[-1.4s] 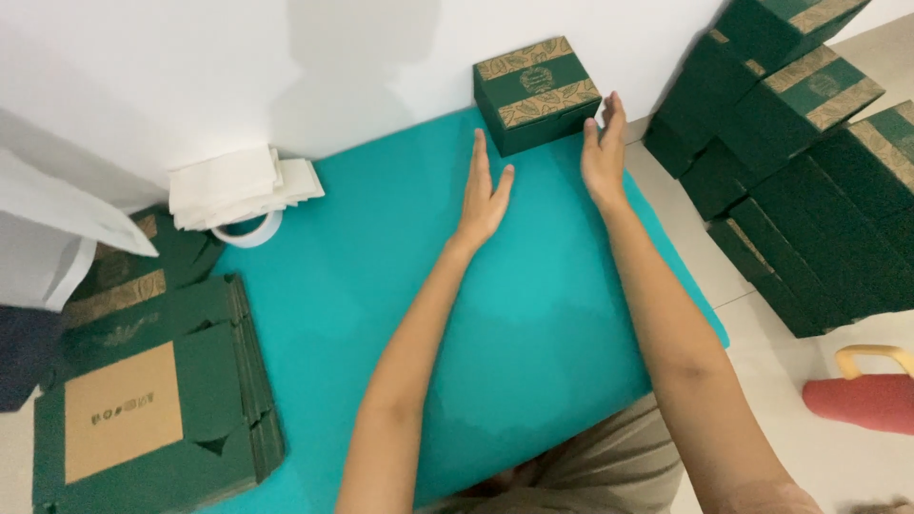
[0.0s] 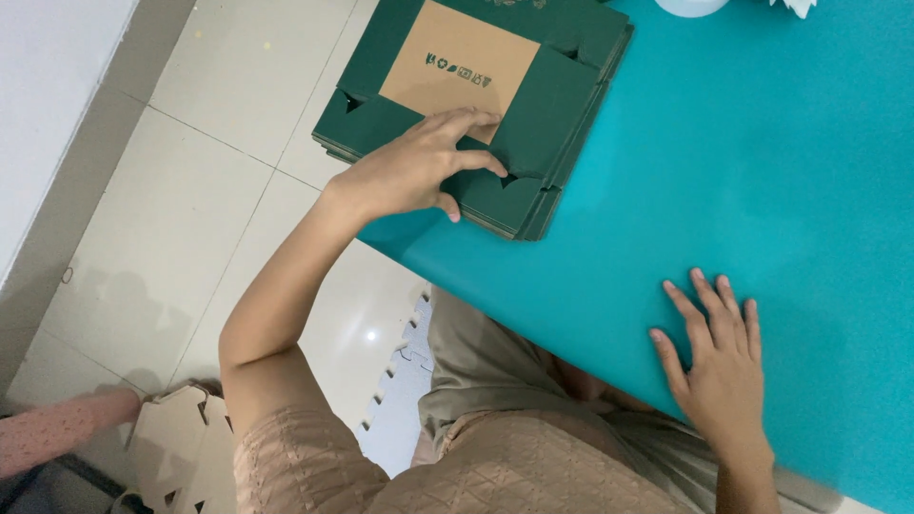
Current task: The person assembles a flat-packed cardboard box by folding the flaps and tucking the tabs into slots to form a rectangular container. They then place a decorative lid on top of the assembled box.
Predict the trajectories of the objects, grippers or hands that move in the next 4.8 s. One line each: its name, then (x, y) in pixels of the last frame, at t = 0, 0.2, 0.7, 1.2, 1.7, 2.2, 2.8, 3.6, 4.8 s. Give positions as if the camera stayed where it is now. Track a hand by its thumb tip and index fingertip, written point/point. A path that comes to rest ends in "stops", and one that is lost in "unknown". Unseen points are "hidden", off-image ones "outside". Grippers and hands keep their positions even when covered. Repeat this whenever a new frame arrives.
green and brown cardboard box blank: (464, 64) (462, 64) (469, 45) (469, 0) outside (747, 161) (734, 256) (749, 254) (757, 237)
left hand: (453, 224)/(502, 174) (449, 214)/(499, 172) (419, 157)/(481, 101) (395, 110)/(456, 71) (283, 79)/(276, 18) (584, 276)/(556, 247) (502, 318)/(494, 334) (660, 348)/(641, 324) (662, 352)/(695, 296)
right hand: (656, 337)/(671, 287) (653, 334)/(667, 284) (652, 332)/(666, 282) (649, 323)/(661, 280) (653, 326)/(667, 280) (875, 407)/(899, 324) (829, 403)/outside (738, 388)/(740, 371) (685, 382)/(714, 322)

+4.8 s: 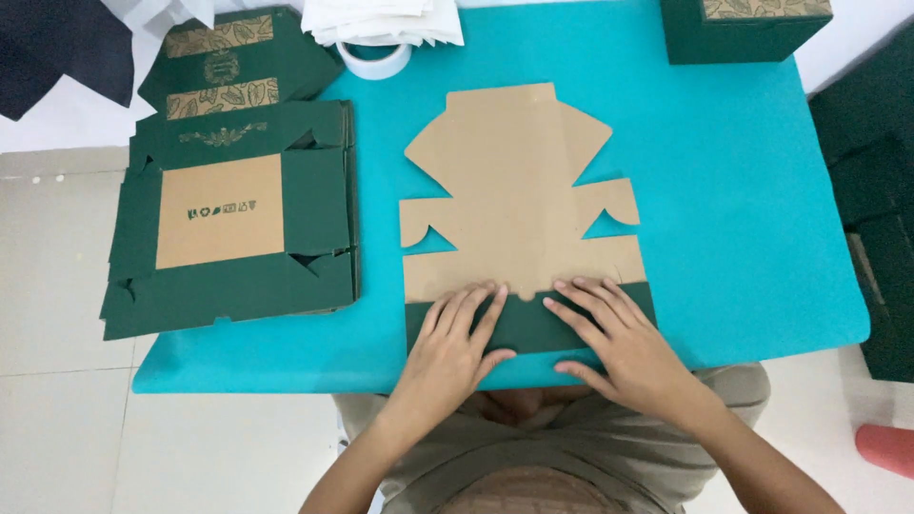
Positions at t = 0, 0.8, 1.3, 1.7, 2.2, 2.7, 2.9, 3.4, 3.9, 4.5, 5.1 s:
green and brown cardboard box blank: (521, 221) (524, 230) (524, 191) (520, 186) (514, 185) (518, 191) (515, 190) (511, 214) (508, 237) stops
left hand: (514, 353)/(508, 292) (512, 323)/(503, 309) (487, 214)/(490, 209) (485, 175)/(509, 165) (514, 215)/(504, 165) (525, 235)/(507, 175) (533, 270)/(509, 194) (463, 269)/(489, 225) (523, 263)/(516, 200) (532, 258)/(525, 194) (533, 261)/(525, 195)
right hand: (553, 366)/(541, 303) (592, 313)/(564, 301) (592, 211)/(597, 210) (555, 180)/(554, 176) (555, 194)/(544, 149) (525, 237)/(514, 186) (535, 208)/(524, 162) (538, 251)/(543, 205) (502, 291)/(532, 252) (609, 238)/(600, 198) (604, 243)/(572, 197)

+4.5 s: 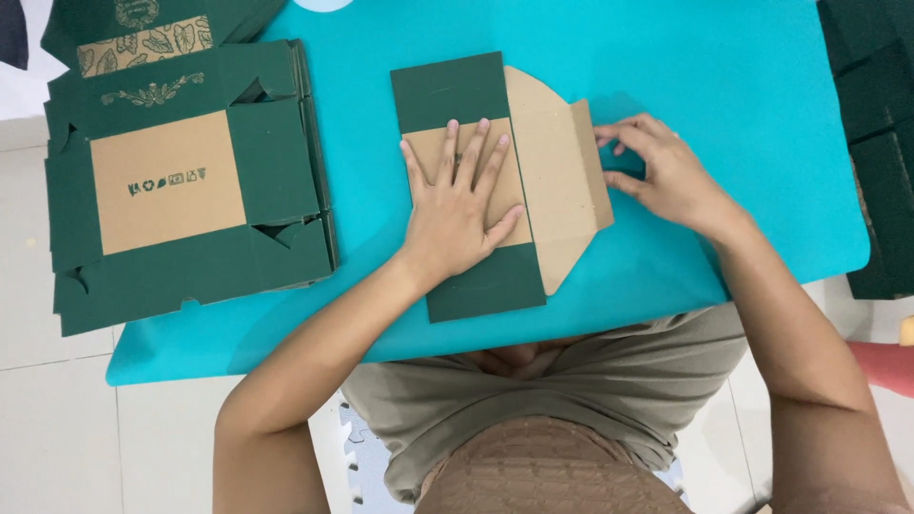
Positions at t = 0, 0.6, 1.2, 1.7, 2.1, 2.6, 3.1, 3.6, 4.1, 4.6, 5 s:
left hand: (520, 210)/(509, 138) (521, 213)/(508, 140) (524, 209)/(508, 138) (521, 211)/(507, 139) (520, 213)/(508, 141) (526, 210)/(507, 138) (537, 215)/(538, 209) (378, 199)/(392, 213) (335, 228)/(369, 218) (588, 293)/(563, 249) (582, 295)/(555, 232)
right hand: (601, 181)/(590, 137) (596, 187)/(559, 138) (597, 154)/(550, 117) (609, 191)/(560, 158) (602, 220)/(563, 185) (585, 262)/(572, 219) (566, 234)/(578, 210) (623, 195)/(619, 174) (647, 193)/(647, 155) (628, 273)/(611, 210) (627, 210)/(624, 201)

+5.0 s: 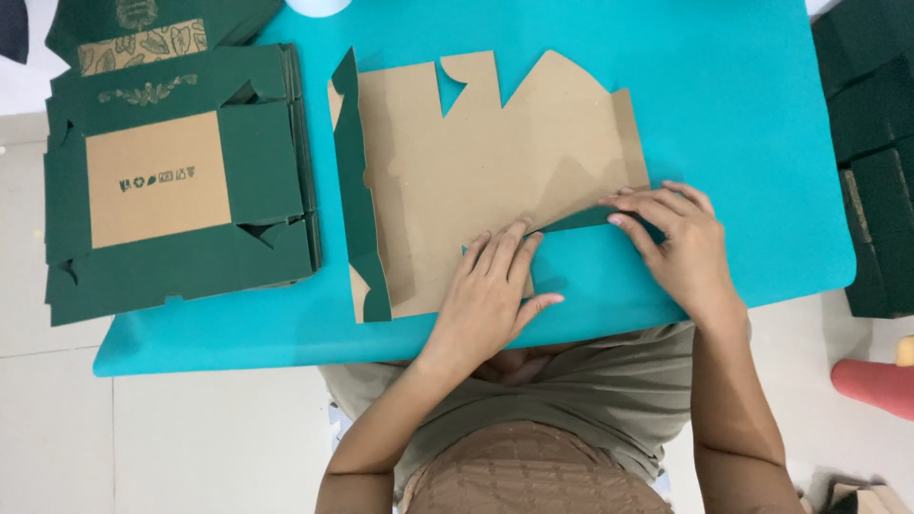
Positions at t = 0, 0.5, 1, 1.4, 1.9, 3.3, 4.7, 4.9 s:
green and brown cardboard box blank: (486, 178) (486, 176) (485, 179) (486, 177) (484, 177) (487, 167) (513, 163) (516, 163)
left hand: (562, 299)/(538, 236) (575, 301)/(545, 228) (572, 293)/(553, 225) (570, 291)/(548, 221) (568, 293)/(544, 225) (515, 279)/(510, 239) (461, 301)/(415, 229) (452, 314)/(411, 260)
right hand: (611, 216)/(609, 207) (602, 210)/(610, 193) (564, 257)/(565, 217) (566, 259)/(564, 220) (604, 240)/(613, 212) (557, 262)/(520, 236) (587, 249)/(574, 215) (580, 261)/(569, 236)

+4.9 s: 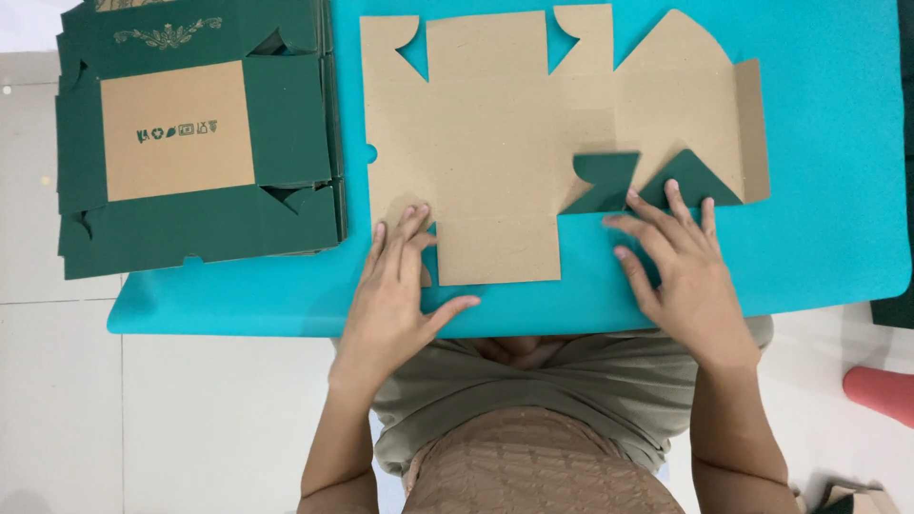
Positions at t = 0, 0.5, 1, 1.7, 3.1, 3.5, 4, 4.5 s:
green and brown cardboard box blank: (560, 143) (556, 144) (558, 134) (556, 137) (559, 130) stops
left hand: (479, 299)/(439, 240) (454, 315)/(436, 237) (504, 273)/(472, 204) (575, 294)/(538, 204) (391, 221)/(401, 183) (488, 280)/(429, 209) (454, 264)/(390, 215) (435, 255)/(366, 223)
right hand: (618, 252)/(607, 225) (588, 274)/(567, 237) (578, 264)/(578, 232) (562, 258)/(551, 210) (572, 258)/(556, 212) stops

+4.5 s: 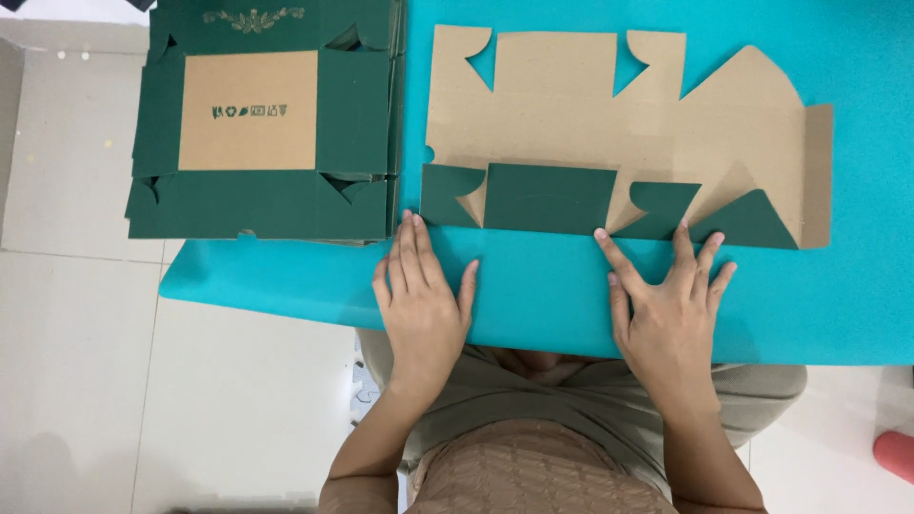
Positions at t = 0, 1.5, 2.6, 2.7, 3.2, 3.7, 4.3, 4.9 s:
green and brown cardboard box blank: (623, 146) (668, 165) (649, 154) (662, 150) (671, 176) (668, 175) (655, 194) (656, 193)
left hand: (478, 258)/(417, 219) (530, 116)/(536, 32) (491, 296)/(511, 291) (463, 261)/(484, 261) (473, 212)/(482, 200) (504, 265)/(514, 254) (486, 231)/(477, 222) (489, 243)/(501, 225)
right hand: (615, 276)/(603, 231) (721, 307)/(698, 289) (653, 308)/(647, 278) (629, 318)/(625, 285) (539, 302)/(552, 274) (563, 288)/(572, 240) (559, 236)/(560, 232) (560, 254)/(548, 241)

